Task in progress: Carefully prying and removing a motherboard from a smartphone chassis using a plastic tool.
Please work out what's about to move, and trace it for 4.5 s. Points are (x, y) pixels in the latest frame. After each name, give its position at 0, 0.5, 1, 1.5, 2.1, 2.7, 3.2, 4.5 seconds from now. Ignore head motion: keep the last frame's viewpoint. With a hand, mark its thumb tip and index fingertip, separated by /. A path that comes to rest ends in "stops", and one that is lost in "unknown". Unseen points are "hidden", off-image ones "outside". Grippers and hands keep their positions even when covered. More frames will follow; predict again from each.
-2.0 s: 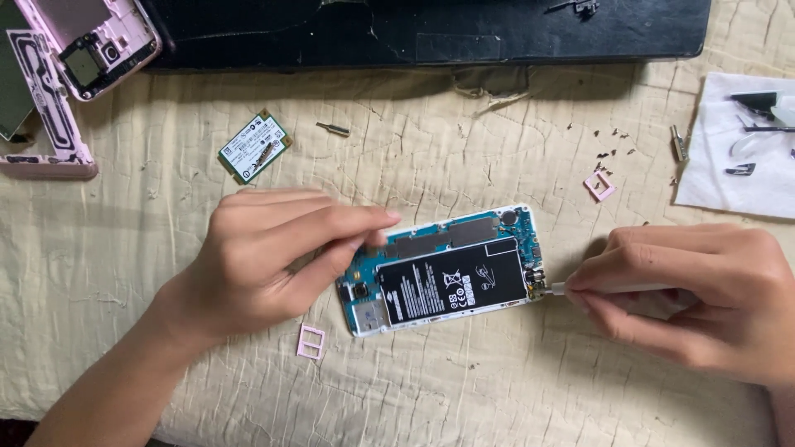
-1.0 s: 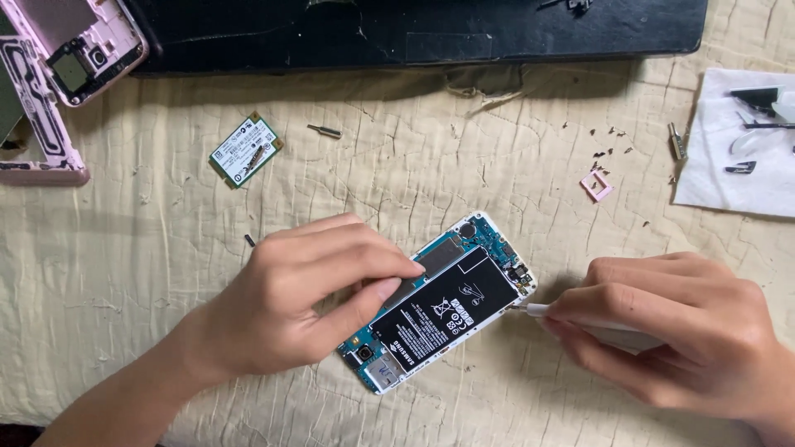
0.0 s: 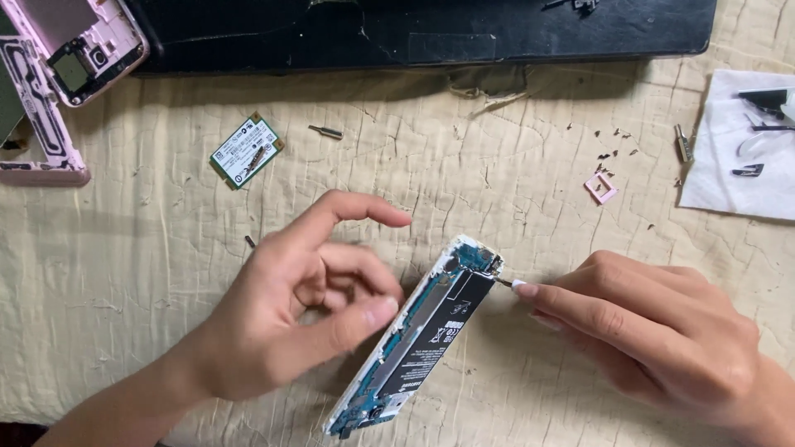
opened Samsung smartphone chassis: (414, 338) (409, 333) (397, 255) (424, 239) (389, 225) (382, 232) stops
white-handled precision screwdriver: (565, 305) (581, 300) (602, 309) (600, 305) (597, 303) (577, 304) (578, 307) (557, 322)
left hand: (390, 311)/(407, 229) (400, 337)/(418, 293) (364, 254)/(374, 265) (366, 251)/(394, 271) (340, 278)/(323, 287) (358, 255)/(317, 283) (357, 257)/(319, 281) (364, 261)/(338, 272)
right hand: (545, 315)/(531, 284) (569, 315)/(547, 282) (590, 309)/(568, 287) (586, 306)/(571, 285) (578, 306)/(563, 287) (562, 312)/(542, 286) (555, 309)/(534, 283) (552, 324)/(531, 305)

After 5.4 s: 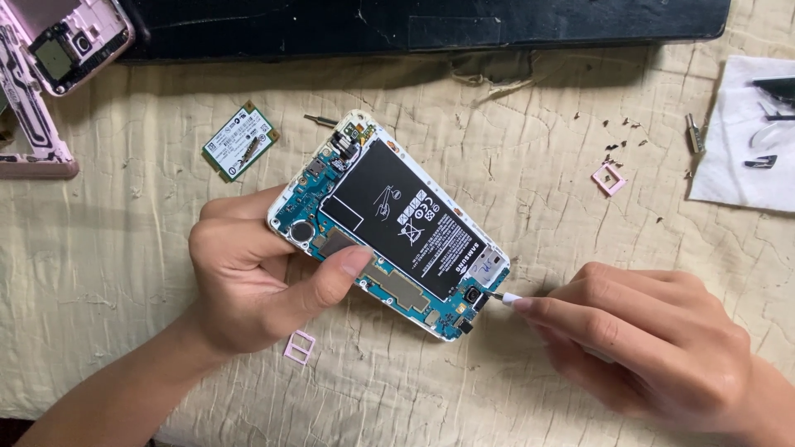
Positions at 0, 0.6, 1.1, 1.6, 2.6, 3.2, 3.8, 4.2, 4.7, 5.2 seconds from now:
white-handled precision screwdriver: (559, 317) (559, 317) (552, 315) (552, 314) (554, 315) (556, 318) (544, 316) (544, 328) (535, 336) (525, 339)
right hand: (552, 325)/(530, 301) (556, 319)/(536, 301) (552, 322)/(523, 297) (548, 320)/(526, 296) (552, 324)/(528, 295) (555, 326)/(528, 301) (548, 331)/(518, 298) (548, 340)/(515, 313) (530, 347)/(504, 325) (526, 359)/(498, 341)

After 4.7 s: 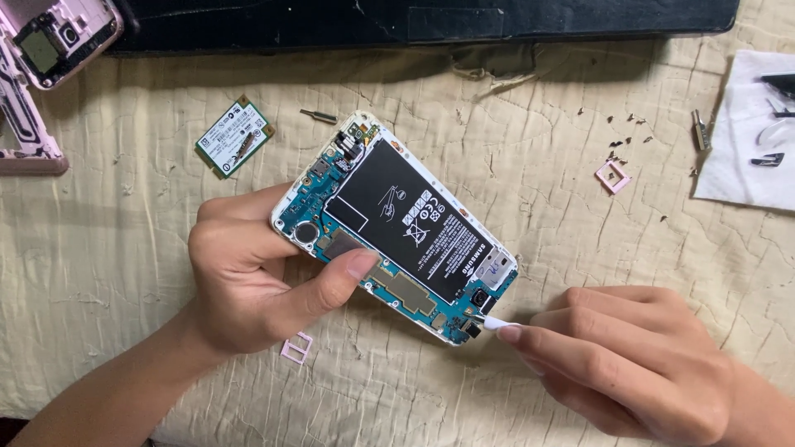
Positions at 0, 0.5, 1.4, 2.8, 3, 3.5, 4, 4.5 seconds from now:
white-handled precision screwdriver: (540, 338) (530, 341) (526, 344) (527, 349) (530, 342) (542, 328) (530, 352) (515, 336)
right hand: (535, 349)/(508, 327) (531, 361)/(502, 342) (525, 361)/(502, 343) (527, 362)/(497, 343) (532, 360)/(502, 338) (541, 341)/(511, 318) (550, 373)/(494, 343) (537, 363)/(480, 330)

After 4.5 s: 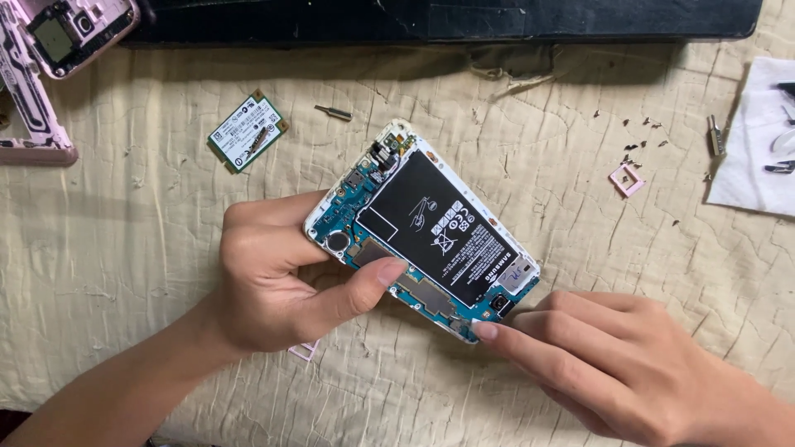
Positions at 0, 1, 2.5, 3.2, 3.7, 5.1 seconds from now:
opened Samsung smartphone chassis: (421, 236) (423, 235) (419, 240) (404, 230) (406, 227) (406, 221)
white-handled precision screwdriver: (528, 337) (551, 326) (568, 360) (566, 349) (565, 342) (556, 347)
left hand: (396, 261)/(360, 278) (397, 262)/(349, 283) (393, 267)/(360, 278) (376, 257)/(330, 281) (379, 252)/(330, 278) (379, 253)/(337, 273)
right hand: (550, 364)/(493, 329) (557, 345)/(521, 307) (559, 365)/(524, 336) (549, 367)/(525, 331) (547, 353)/(524, 321) (529, 350)/(516, 316)

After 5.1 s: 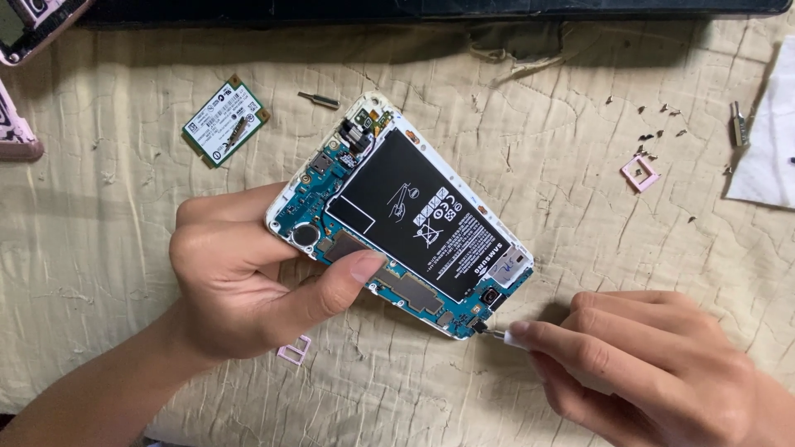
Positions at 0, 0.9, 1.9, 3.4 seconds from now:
opened Samsung smartphone chassis: (397, 221) (370, 228) (414, 294) (412, 314)
white-handled precision screwdriver: (559, 355) (604, 293) (600, 407) (587, 413)
left hand: (369, 257)/(324, 278) (316, 193)/(300, 265) (260, 262)/(221, 338) outside
right hand: (530, 357)/(517, 322) (618, 319)/(556, 306) (493, 367)/(557, 370) (479, 446)/(512, 377)

